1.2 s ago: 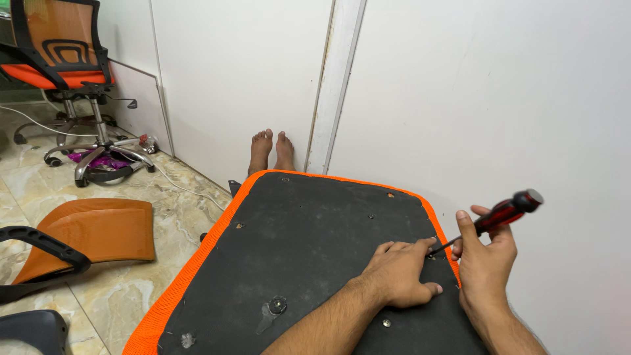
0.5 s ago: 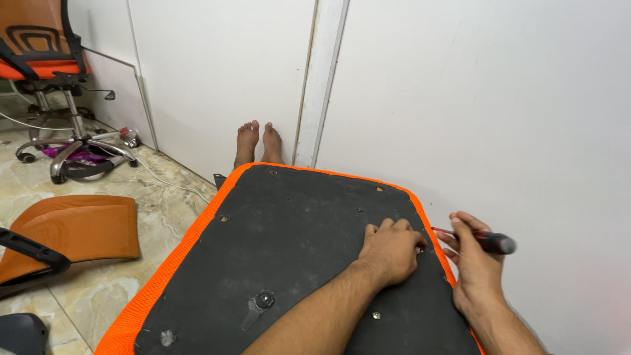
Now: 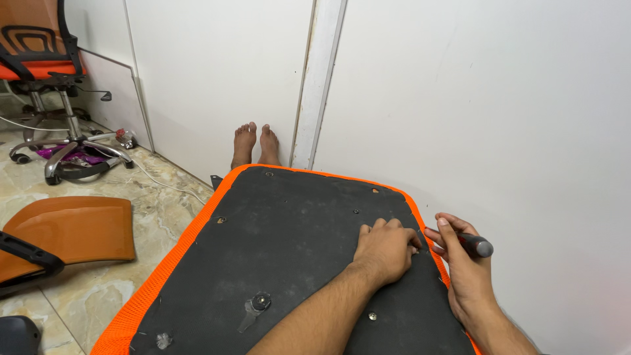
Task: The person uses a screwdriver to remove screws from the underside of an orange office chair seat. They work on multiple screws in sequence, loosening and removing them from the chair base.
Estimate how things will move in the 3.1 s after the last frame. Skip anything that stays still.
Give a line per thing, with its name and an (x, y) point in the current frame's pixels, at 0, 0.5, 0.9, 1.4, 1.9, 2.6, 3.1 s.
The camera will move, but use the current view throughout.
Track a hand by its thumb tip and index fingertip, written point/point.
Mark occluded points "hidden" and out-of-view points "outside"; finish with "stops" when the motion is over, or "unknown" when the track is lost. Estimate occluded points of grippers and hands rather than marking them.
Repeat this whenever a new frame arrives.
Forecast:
red and black screwdriver: (465, 242) (435, 247) (438, 247) (432, 246) (427, 237) (416, 244) (413, 243)
left hand: (414, 251)/(417, 249) (407, 245)/(412, 238) (413, 250)/(412, 246) (408, 254)/(408, 241) (405, 253)/(408, 238) (408, 267)/(398, 231) (401, 271)/(391, 222)
right hand: (442, 222)/(438, 219) (412, 243)/(411, 232) (418, 247)/(414, 236) (416, 245)/(411, 236) (410, 240)/(412, 235) (412, 248)/(406, 236) (410, 248)/(406, 237)

